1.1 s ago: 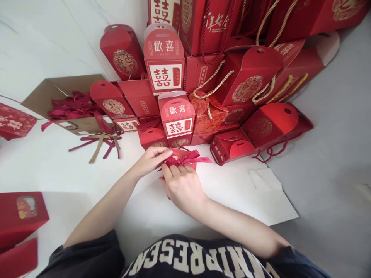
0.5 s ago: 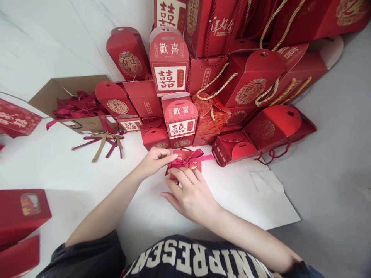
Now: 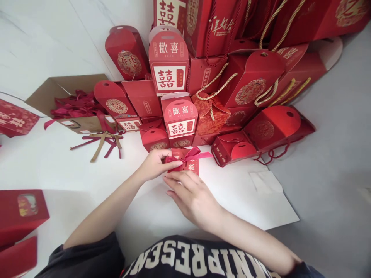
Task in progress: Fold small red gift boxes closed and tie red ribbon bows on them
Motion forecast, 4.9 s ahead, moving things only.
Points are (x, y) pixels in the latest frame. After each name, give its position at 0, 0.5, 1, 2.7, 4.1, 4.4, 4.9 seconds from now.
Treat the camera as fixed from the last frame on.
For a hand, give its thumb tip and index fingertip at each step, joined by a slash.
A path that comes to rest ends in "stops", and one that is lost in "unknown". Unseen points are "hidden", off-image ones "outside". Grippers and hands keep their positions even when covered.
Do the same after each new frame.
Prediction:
left hand: (182, 163)/(173, 166) (184, 165)/(173, 166) (186, 166)/(168, 168) (183, 173)/(179, 178) (174, 180)/(168, 178) (171, 154)/(176, 152) (181, 157)/(176, 163)
right hand: (171, 191)/(164, 181) (196, 193)/(192, 192) (203, 164)/(208, 172) (194, 161)/(199, 164) (199, 148)/(199, 154) (196, 173)/(192, 169) (168, 182)/(167, 173)

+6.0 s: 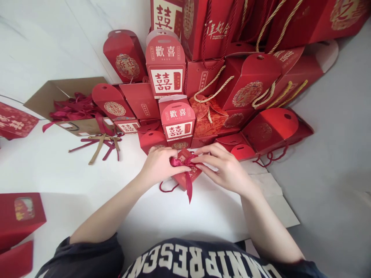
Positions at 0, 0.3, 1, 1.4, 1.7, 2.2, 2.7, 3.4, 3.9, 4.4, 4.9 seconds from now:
small red gift box with ribbon bow: (185, 168) (185, 168) (185, 169) (186, 170) (187, 170) (186, 172) (188, 170) (191, 176) (191, 176) (190, 177) (190, 178)
left hand: (192, 170)/(173, 166) (190, 170)/(173, 165) (192, 175)/(173, 164) (192, 178)/(174, 165) (192, 179)/(175, 165) (188, 180)/(170, 169) (185, 188)/(179, 193) (179, 193)/(168, 196) (182, 173)/(184, 167) (183, 176)/(180, 169) (186, 171)/(173, 175)
right hand: (200, 167)/(191, 163) (197, 163)/(191, 161) (194, 162)/(187, 157) (198, 161)/(193, 161) (198, 159)/(195, 153) (198, 162)/(196, 158) (201, 169)/(198, 155) (202, 164)/(202, 158) (202, 162)/(200, 159) (201, 165)/(199, 164) (200, 168)/(198, 167)

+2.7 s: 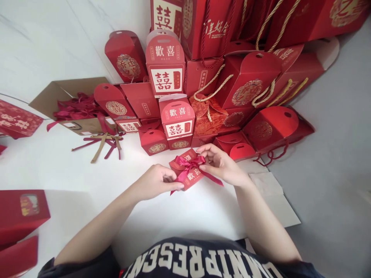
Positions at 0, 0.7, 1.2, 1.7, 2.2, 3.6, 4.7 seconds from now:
small red gift box with ribbon bow: (188, 168) (190, 174) (191, 173) (190, 173) (190, 175) (188, 168) (143, 202)
left hand: (184, 186)/(178, 191) (178, 190)/(168, 194) (182, 171)/(184, 166) (182, 174)/(180, 167) (185, 169)/(172, 173) (189, 162)/(171, 165) (151, 223)/(143, 176)
right hand: (200, 167)/(197, 154) (201, 162)/(201, 156) (201, 160)/(199, 158) (200, 163)/(199, 162) (199, 166)/(198, 165) (199, 183)/(198, 168) (174, 200)/(163, 179)

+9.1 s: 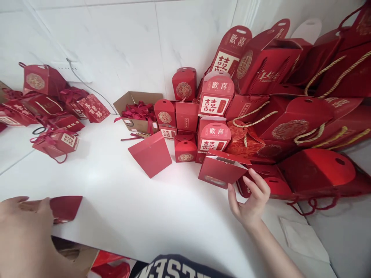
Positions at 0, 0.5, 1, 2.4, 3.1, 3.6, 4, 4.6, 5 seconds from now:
plain red tapered box: (151, 154) (151, 154) (150, 146) (159, 137) stops
red box with cartoon wedding couple: hidden hidden hidden (171, 173) (175, 181) stops
gold handle strap: hidden hidden hidden (132, 144) (162, 147) (166, 135) (191, 169) (213, 196) (220, 175)
right hand: (231, 185)/(245, 177) (213, 180)/(208, 176) (160, 138)/(150, 129) (193, 156)/(191, 158) (178, 176)/(177, 171) (188, 165)/(189, 164) (193, 165)/(189, 166) (189, 185)/(186, 185) (192, 184)/(182, 186)

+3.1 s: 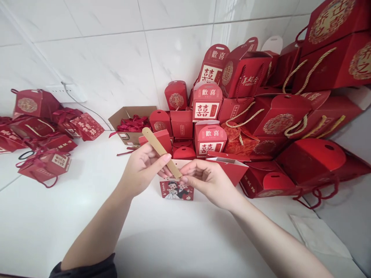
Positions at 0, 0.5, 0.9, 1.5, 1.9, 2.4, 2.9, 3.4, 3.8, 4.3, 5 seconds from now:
red box with cartoon wedding couple: (177, 185) (177, 185) (177, 185) (177, 185) (177, 185) (177, 185) (180, 181) (180, 187) (181, 188) (182, 189) (188, 198)
gold handle strap: (162, 154) (165, 141) (194, 173) (220, 198) (223, 174) (226, 164) (232, 186) (203, 205) (198, 207) (193, 203) (183, 179)
left hand: (172, 159)/(170, 157) (183, 169)/(187, 170) (182, 170)/(190, 169) (185, 191)/(186, 184) (186, 197)/(180, 190) (182, 176)/(183, 169) (176, 174)/(179, 164) (178, 173)/(173, 182) (179, 175)/(171, 186) (178, 178)/(171, 189) (183, 192)/(178, 195)
right hand: (181, 179)/(180, 175) (190, 167)/(191, 166) (195, 167)/(192, 168) (194, 188)/(190, 189) (197, 186)/(187, 189) (193, 176)/(190, 173) (197, 173)/(192, 172) (194, 176)/(189, 180) (194, 177)/(188, 180) (190, 174)/(189, 179) (195, 175)/(182, 169)

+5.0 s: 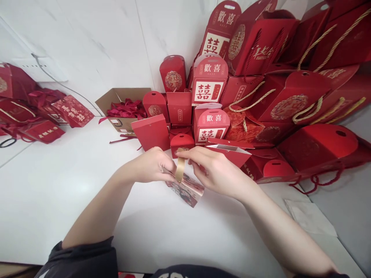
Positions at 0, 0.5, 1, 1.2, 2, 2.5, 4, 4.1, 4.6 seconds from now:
gold handle strap: (180, 168) (182, 169) (183, 168) (183, 168) (184, 168) (181, 167) (178, 175) (177, 175) (181, 163)
left hand: (179, 181)/(174, 184) (176, 179)/(173, 177) (178, 178)/(175, 177) (177, 179)/(173, 178) (177, 178)/(173, 177) (178, 177)/(174, 176) (184, 181)/(178, 174) (185, 179)/(181, 166) (176, 172)/(169, 181)
right hand: (193, 163)/(178, 158) (187, 169)/(182, 175) (188, 169)/(184, 173) (186, 171)/(186, 174) (187, 168)/(188, 173) (187, 168)/(187, 173) (190, 179)/(188, 182) (189, 178)/(189, 183) (185, 168)/(187, 170)

